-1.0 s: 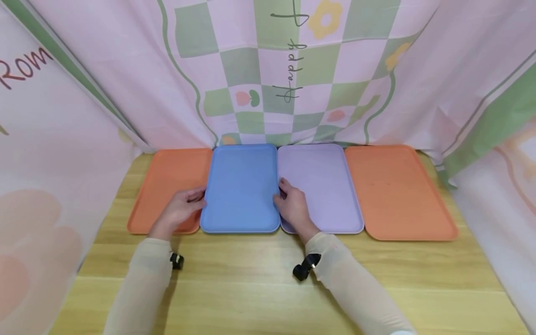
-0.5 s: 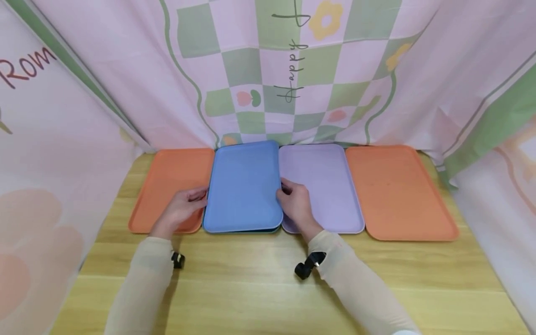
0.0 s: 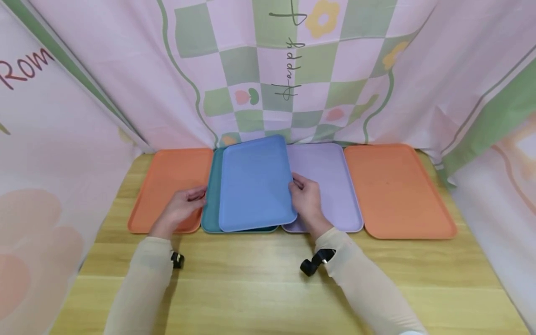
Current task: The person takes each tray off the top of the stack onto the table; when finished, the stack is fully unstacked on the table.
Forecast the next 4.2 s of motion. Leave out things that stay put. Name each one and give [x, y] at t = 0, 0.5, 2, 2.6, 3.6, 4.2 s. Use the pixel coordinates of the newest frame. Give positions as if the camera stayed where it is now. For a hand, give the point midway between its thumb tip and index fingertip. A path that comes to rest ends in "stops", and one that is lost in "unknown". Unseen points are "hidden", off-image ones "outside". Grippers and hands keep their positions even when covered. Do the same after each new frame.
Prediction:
blue plastic tray: [256, 183] [264, 183] [287, 232] [284, 258] [287, 276] [289, 281]
right hand: [303, 178] [311, 174] [325, 194] [315, 213] [306, 229] [304, 232]

